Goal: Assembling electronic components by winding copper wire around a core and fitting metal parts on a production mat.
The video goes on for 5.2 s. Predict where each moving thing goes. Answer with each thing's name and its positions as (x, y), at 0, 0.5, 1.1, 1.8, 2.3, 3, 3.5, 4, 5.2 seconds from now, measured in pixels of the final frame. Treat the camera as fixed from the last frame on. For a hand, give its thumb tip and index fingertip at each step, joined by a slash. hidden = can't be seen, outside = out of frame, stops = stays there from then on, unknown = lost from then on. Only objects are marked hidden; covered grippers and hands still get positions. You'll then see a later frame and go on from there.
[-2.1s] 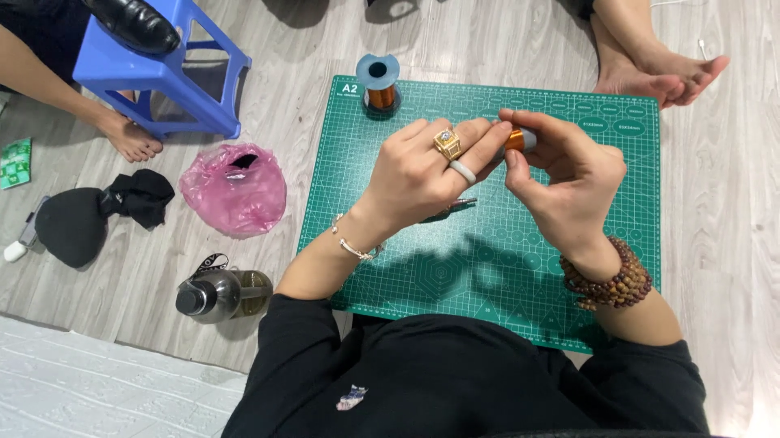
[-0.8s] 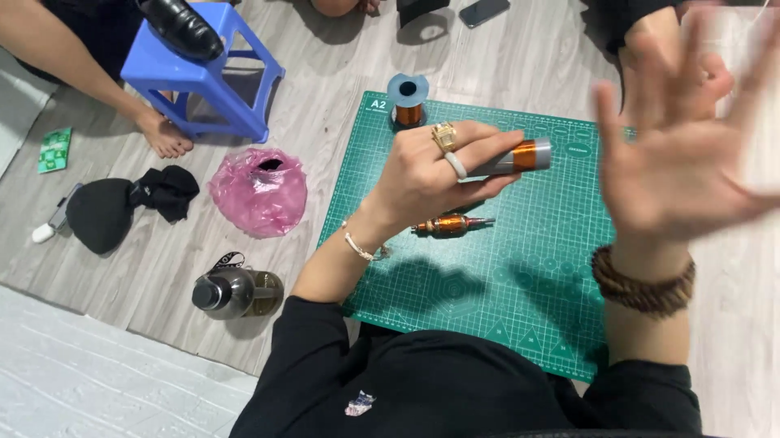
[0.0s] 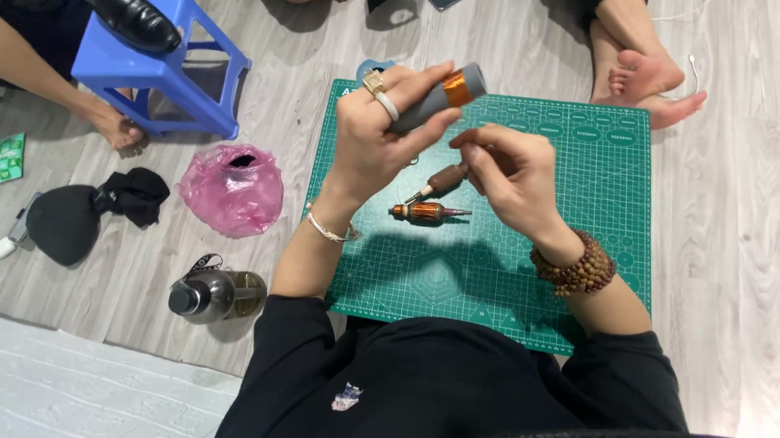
grey tube wound with copper wire: (436, 100) (466, 142) (474, 187) (467, 177) (471, 205) (405, 280) (371, 107) (388, 75) (442, 155)
copper-wound motor armature: (427, 213) (427, 213) (427, 213) (427, 213) (453, 175) (491, 121) (552, 111) (512, 150) (442, 228)
left hand: (458, 123)/(451, 70) (461, 155)/(467, 114) (469, 194)/(481, 161) (474, 187)/(480, 155) (475, 224)/(485, 183) (407, 297)/(425, 271) (384, 123)/(383, 87) (402, 90)/(395, 68) (459, 174)/(463, 138)
right hand: (467, 153)/(456, 151) (493, 174)/(490, 166) (496, 170)/(494, 163) (472, 169)/(466, 170) (416, 198)/(418, 181) (499, 116)/(470, 111) (569, 92)/(516, 80) (498, 181)/(465, 145) (460, 209)/(466, 187)

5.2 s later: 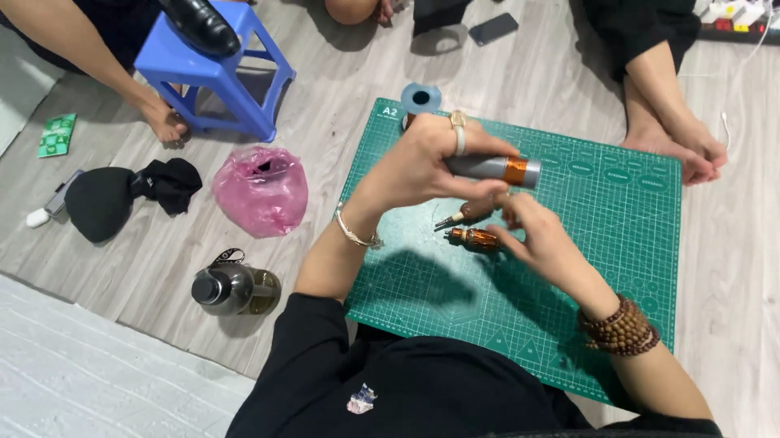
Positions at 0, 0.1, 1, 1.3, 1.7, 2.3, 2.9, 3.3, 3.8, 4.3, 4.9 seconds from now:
grey tube wound with copper wire: (491, 168) (485, 169) (482, 165) (499, 175) (514, 207) (511, 204) (481, 219) stops
copper-wound motor armature: (479, 240) (477, 232) (527, 233) stops
left hand: (506, 188)/(515, 154) (501, 190)/(509, 156) (493, 189)/(505, 151) (514, 198)/(520, 162) (523, 226)/(540, 192) (519, 225)/(537, 197) (489, 234)/(499, 209) (490, 237)/(497, 216) (489, 243)/(496, 219) (489, 239)/(496, 218) (486, 236)/(496, 218)
right hand: (489, 226)/(497, 205) (503, 221)/(504, 217) (528, 267)/(521, 209) (527, 199)/(531, 154) (528, 183)/(523, 178) (517, 184)/(510, 184) (514, 163)/(510, 157) (506, 167)/(504, 159) (511, 166)/(514, 165) (514, 151)/(515, 149) (512, 162)/(514, 161)

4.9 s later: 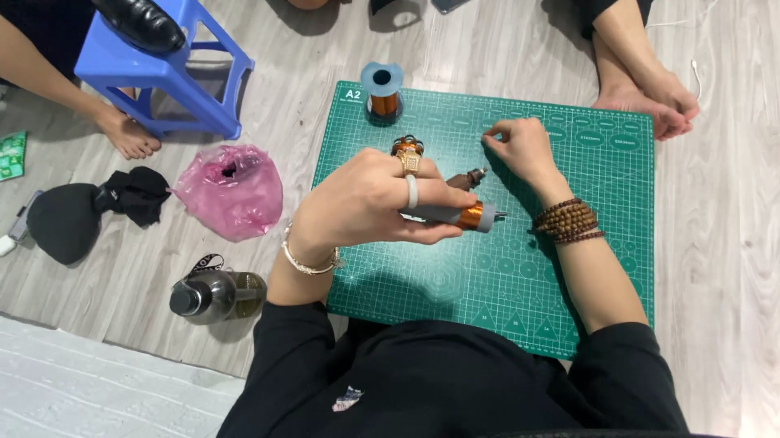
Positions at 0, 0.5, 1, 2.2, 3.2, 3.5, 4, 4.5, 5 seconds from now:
right hand: (488, 139)/(491, 137) (492, 140)/(492, 137) (491, 135)/(490, 132) (527, 105)/(527, 102) (528, 112)/(529, 110) (515, 117)/(519, 100) (521, 119)/(528, 93) (506, 132)/(510, 117) (494, 134)/(496, 129)

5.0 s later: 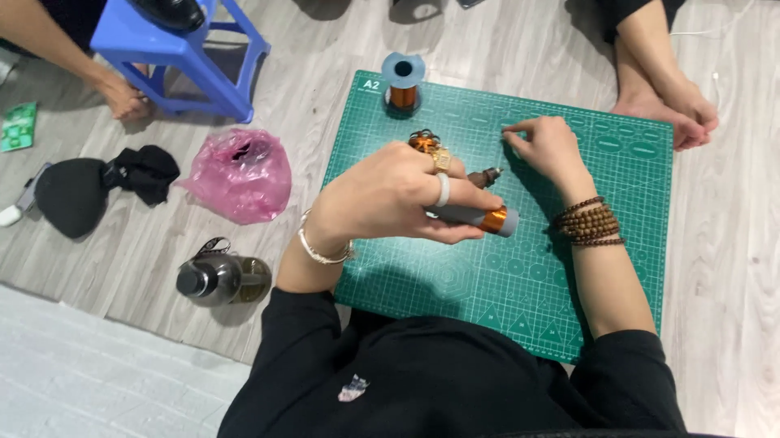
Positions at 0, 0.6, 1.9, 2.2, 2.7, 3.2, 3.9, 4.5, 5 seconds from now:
grey tube wound with copper wire: (472, 215) (494, 198) (496, 159) (501, 173) (508, 198) (508, 208) (507, 257) (507, 265) (482, 266)
left hand: (480, 231)/(489, 209) (503, 216)/(516, 187) (510, 175)/(521, 129) (515, 191)/(527, 147) (520, 210)/(531, 176) (517, 219)/(529, 185) (515, 266)/(524, 233) (516, 280)/(531, 249) (490, 284)/(502, 250)
right hand: (508, 140)/(510, 135) (511, 188)/(503, 178) (508, 168)/(502, 156) (512, 178)/(504, 173) (497, 186)/(504, 177) (498, 153)/(497, 159) (501, 136)/(499, 140) stops

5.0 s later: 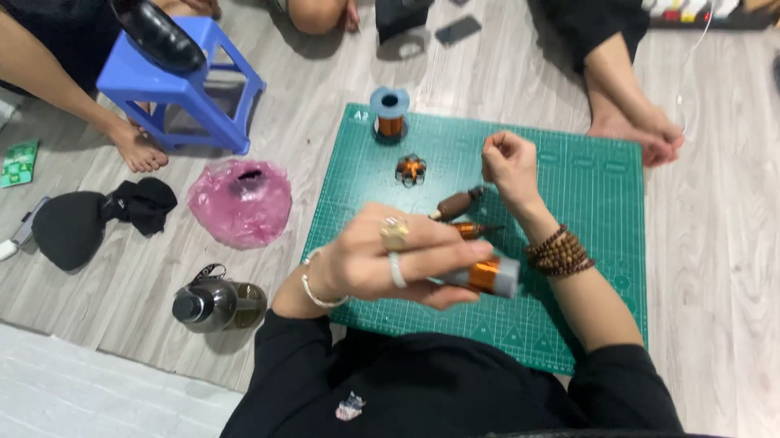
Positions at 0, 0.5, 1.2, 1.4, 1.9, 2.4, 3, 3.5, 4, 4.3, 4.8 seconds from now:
grey tube wound with copper wire: (467, 271) (406, 263) (341, 251) (316, 250) (410, 211) (480, 216) (485, 205) (459, 151) (484, 204) (493, 222) (492, 224)
left hand: (476, 288)/(483, 255) (422, 286)/(425, 245) (366, 277)/(359, 219) (346, 283)/(336, 225) (430, 219)/(423, 183) (491, 228)/(502, 194) (493, 217)/(494, 200) (465, 167)/(467, 133) (484, 210)/(489, 193) (491, 231)/(490, 211) (493, 232)/(497, 219)
right hand: (486, 152)/(481, 156) (490, 156)/(485, 159) (508, 151)/(504, 154) (511, 151)/(506, 153) (531, 155)/(515, 122) (480, 214)/(476, 190) (483, 191)/(482, 192) (482, 195)/(481, 190) (509, 191)/(514, 190) (513, 194)/(515, 190) (498, 189)/(498, 195)

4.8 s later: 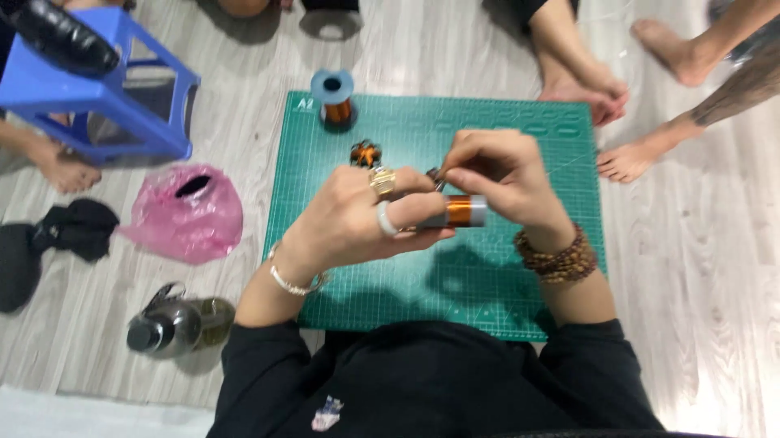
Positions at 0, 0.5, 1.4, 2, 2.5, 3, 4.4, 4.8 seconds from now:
grey tube wound with copper wire: (440, 212) (425, 211) (422, 163) (400, 146) (420, 137) (437, 157) (445, 189) (433, 163)
left hand: (443, 219)/(443, 206) (437, 227)/(439, 207) (426, 172)/(426, 156) (424, 151)/(408, 130) (431, 135)/(428, 120) (435, 164)/(443, 146) (455, 201)/(459, 170) (444, 175)/(440, 153)
right hand: (446, 172)/(446, 178) (436, 172)/(430, 181) (439, 169)/(434, 174) (423, 188)/(417, 194) (447, 180)/(440, 183) (463, 175)/(453, 174) (444, 182)/(444, 182) (436, 176)/(429, 179)

